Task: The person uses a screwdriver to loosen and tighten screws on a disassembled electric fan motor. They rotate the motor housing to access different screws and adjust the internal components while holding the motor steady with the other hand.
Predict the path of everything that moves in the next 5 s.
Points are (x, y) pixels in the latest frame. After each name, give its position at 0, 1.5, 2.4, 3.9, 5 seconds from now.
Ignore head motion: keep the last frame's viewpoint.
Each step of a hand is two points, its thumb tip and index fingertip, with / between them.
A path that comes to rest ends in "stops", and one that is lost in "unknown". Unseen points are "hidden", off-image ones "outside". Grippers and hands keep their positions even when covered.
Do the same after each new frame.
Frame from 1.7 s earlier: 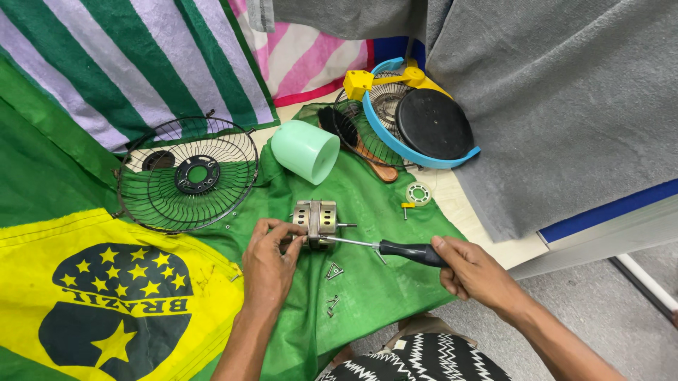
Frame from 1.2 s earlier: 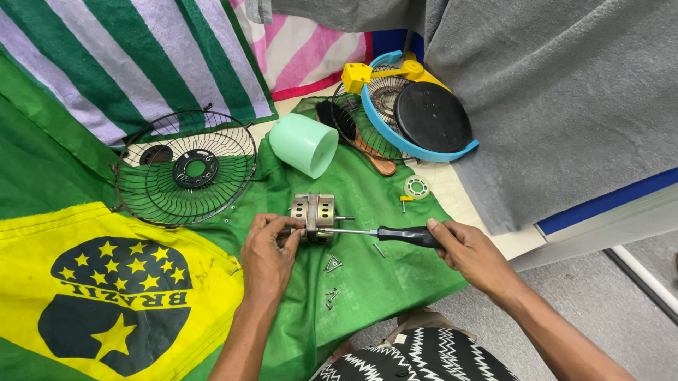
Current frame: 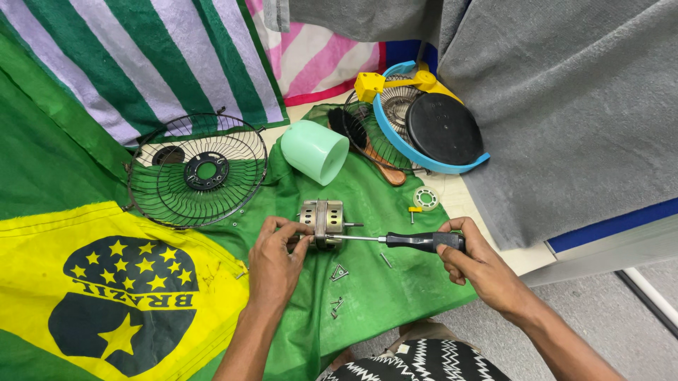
right hand: (438, 246)/(437, 240) (440, 242)/(446, 278) (446, 239)/(441, 253) stops

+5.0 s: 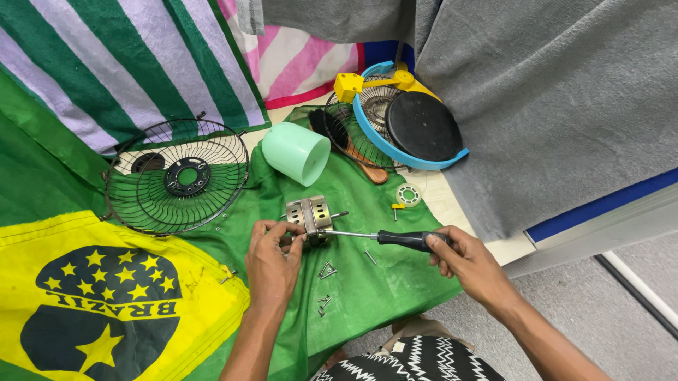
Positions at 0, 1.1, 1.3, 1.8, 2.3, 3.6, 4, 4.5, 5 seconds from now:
black-handled screwdriver: (386, 237) (385, 241) (386, 238) (389, 235) (395, 234) (390, 233) (391, 222) (387, 208) (387, 216)
right hand: (430, 241)/(427, 248) (419, 259)/(419, 247) (420, 252)/(415, 239) (423, 252)/(416, 232) (429, 254)/(422, 231) (424, 251)/(416, 232) (427, 224)/(422, 213) (433, 193)/(426, 200) (427, 203)/(416, 204)

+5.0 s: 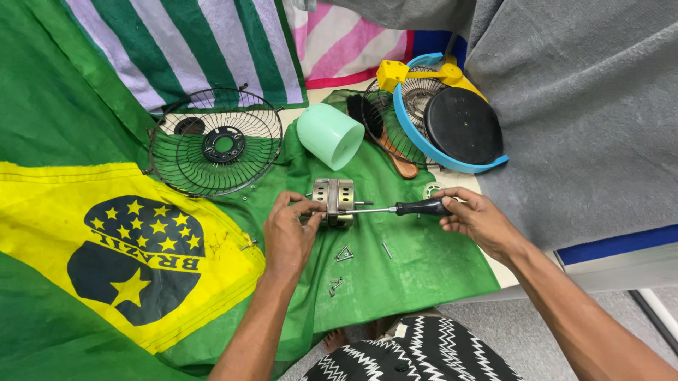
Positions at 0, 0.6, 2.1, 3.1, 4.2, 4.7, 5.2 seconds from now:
metal fan motor: (334, 200) (342, 200) (334, 190) (343, 193) (339, 186) stops
right hand: (445, 201)/(434, 200) (446, 194)/(442, 213) (438, 215)/(435, 202) (442, 213)/(434, 192) (435, 195)/(442, 209) (432, 209)/(427, 205) (430, 209)/(422, 203)

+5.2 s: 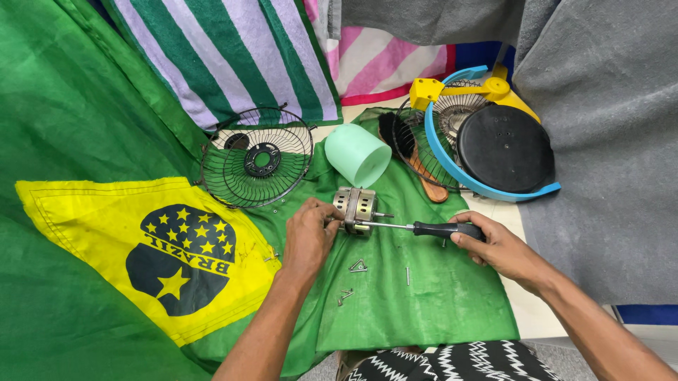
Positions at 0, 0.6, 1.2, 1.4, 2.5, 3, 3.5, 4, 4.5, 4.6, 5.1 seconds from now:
black-handled screwdriver: (420, 228) (420, 222) (422, 226) (421, 239) (422, 242) (420, 235) (415, 227) (411, 233) (413, 234) (412, 234) (405, 236)
left hand: (336, 224)/(340, 215) (337, 225)/(340, 215) (340, 227)/(342, 217) (340, 227)/(342, 217) (339, 241)/(345, 222) (338, 247)/(343, 222) (340, 245)/(338, 222) (341, 240)/(334, 218) (340, 227)/(333, 219) stops
right hand: (452, 240)/(448, 231) (454, 230)/(449, 219) (452, 242)/(454, 213) (453, 263)/(445, 231) (461, 238)/(463, 256) (462, 244)/(460, 252) (458, 236)/(454, 224) (453, 236)/(455, 257) (451, 249)/(449, 235) (450, 249)/(447, 235) (450, 237)/(445, 257)

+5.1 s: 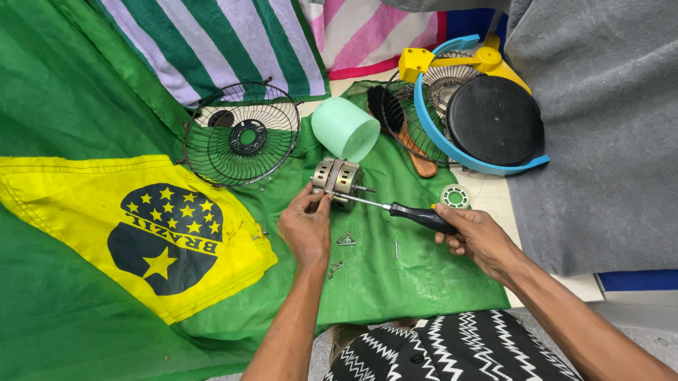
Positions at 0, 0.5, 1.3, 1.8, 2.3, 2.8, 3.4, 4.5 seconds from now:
black-handled screwdriver: (395, 208) (390, 208) (392, 210) (404, 206) (407, 197) (387, 189) (387, 185) (417, 199)
short metal screw: hidden hidden hidden hidden hidden (346, 232) (331, 218) (343, 233)
left hand: (326, 197)/(319, 192) (330, 195)/(319, 190) (328, 195)/(320, 188) (331, 203)/(327, 193) (333, 228)/(325, 223) (345, 244)/(340, 236) (330, 221)/(327, 217) (348, 237)/(342, 220)
right hand: (440, 209)/(434, 229) (422, 229)/(423, 212) (422, 233)/(412, 217) (438, 225)/(424, 220) (437, 228)/(425, 213) (419, 220)/(407, 207) (414, 221)/(403, 207) (411, 235)/(421, 231)

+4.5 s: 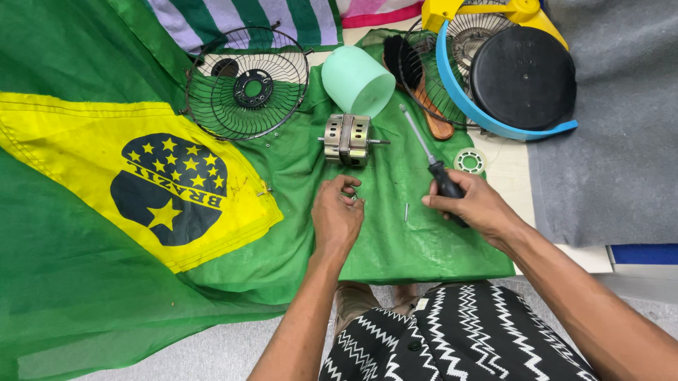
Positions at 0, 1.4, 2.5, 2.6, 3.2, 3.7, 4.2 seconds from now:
black-handled screwdriver: (435, 166) (449, 127) (406, 129) (407, 128) (432, 121) (424, 120) (417, 121)
metal fan motor: (346, 140) (354, 136) (370, 141) (370, 139) (368, 142) (365, 140) (372, 139)
long metal bolt: (407, 212) (422, 178) (396, 175) (397, 175) (386, 148) (382, 148) hidden
left hand: (358, 201)/(352, 183) (365, 157)/(339, 136) (375, 133)/(352, 143) (371, 130)/(351, 143) (370, 164)/(343, 142) (375, 167)/(342, 140) (380, 169)/(353, 149)
right hand: (425, 204)/(435, 201) (424, 167)/(437, 157) (398, 163)/(393, 137) (402, 162)/(397, 138) (399, 150)/(412, 131) (391, 150)/(405, 135) (397, 153)/(406, 131)

